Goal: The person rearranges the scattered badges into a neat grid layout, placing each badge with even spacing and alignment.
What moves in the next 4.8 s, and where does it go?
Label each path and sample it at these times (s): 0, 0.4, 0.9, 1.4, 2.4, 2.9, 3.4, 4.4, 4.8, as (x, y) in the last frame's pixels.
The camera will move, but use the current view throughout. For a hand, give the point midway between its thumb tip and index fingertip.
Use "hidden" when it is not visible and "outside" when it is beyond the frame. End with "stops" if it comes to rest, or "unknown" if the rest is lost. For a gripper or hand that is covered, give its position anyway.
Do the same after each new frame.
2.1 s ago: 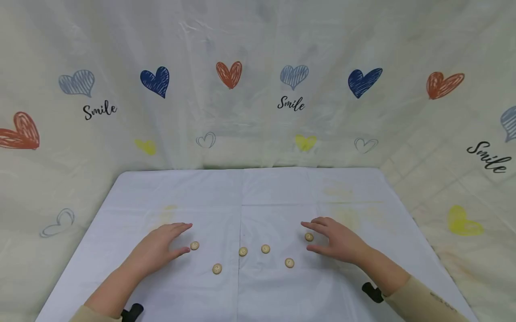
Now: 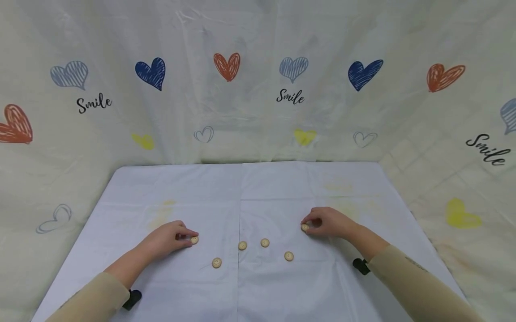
round tan badge: (305, 227) (288, 218) (257, 208) (248, 204) stops
round tan badge: (289, 256) (289, 256) (289, 256) (289, 256) (289, 256) (289, 256) (289, 256) (289, 255) (286, 244)
right hand: (311, 230) (295, 221) (264, 210) (254, 206) (264, 212) (284, 237) (296, 256) (296, 259) (293, 247)

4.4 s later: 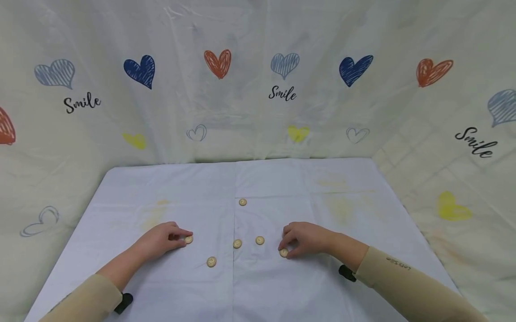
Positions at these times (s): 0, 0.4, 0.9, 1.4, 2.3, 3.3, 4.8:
round tan badge: (284, 252) (280, 241) (265, 213) (260, 202) stops
right hand: (290, 256) (288, 244) (272, 215) (266, 204) (266, 204) (278, 232) (267, 243)

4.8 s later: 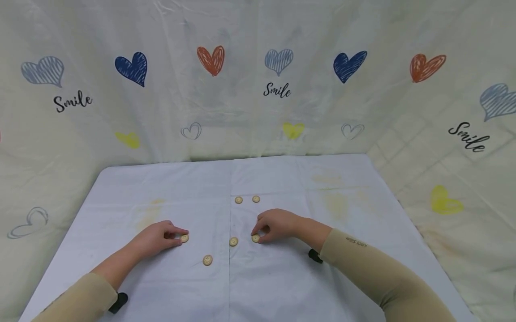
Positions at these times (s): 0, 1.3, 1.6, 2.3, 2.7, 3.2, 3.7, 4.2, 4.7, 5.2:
round tan badge: (256, 238) (275, 204) (275, 199) stops
right hand: (263, 241) (283, 206) (282, 201) (278, 199) (271, 205) (252, 227) (240, 243) stops

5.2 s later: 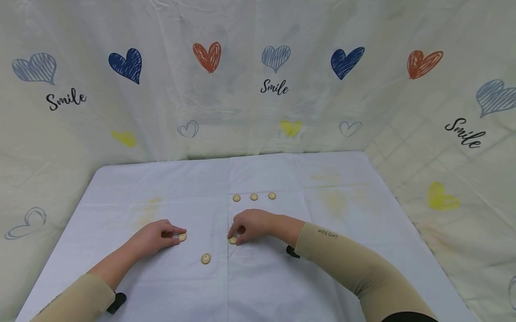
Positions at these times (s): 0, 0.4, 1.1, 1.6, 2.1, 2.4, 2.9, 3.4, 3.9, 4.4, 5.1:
round tan badge: (233, 240) (235, 238) (249, 229) (271, 211) (274, 207) stops
right hand: (239, 244) (242, 242) (256, 232) (277, 214) (281, 209) (280, 208) (265, 214) (235, 234) (214, 256) (211, 261) (213, 262)

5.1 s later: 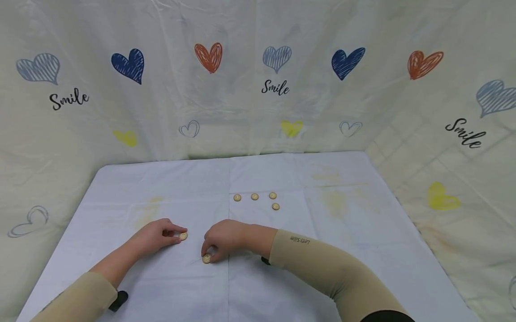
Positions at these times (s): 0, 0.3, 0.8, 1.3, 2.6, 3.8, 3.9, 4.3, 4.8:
round tan badge: (206, 259) (212, 252) (236, 228) (256, 207) stops
round tan badge: (183, 236) (183, 236) (183, 236) (183, 236) (183, 236) (183, 235) (183, 235) (190, 230) (219, 213)
left hand: (190, 236) (190, 237) (190, 237) (190, 237) (190, 237) (189, 238) (189, 238) (196, 232) (225, 217)
right hand: (213, 261) (219, 254) (244, 229) (264, 209) (280, 206) stops

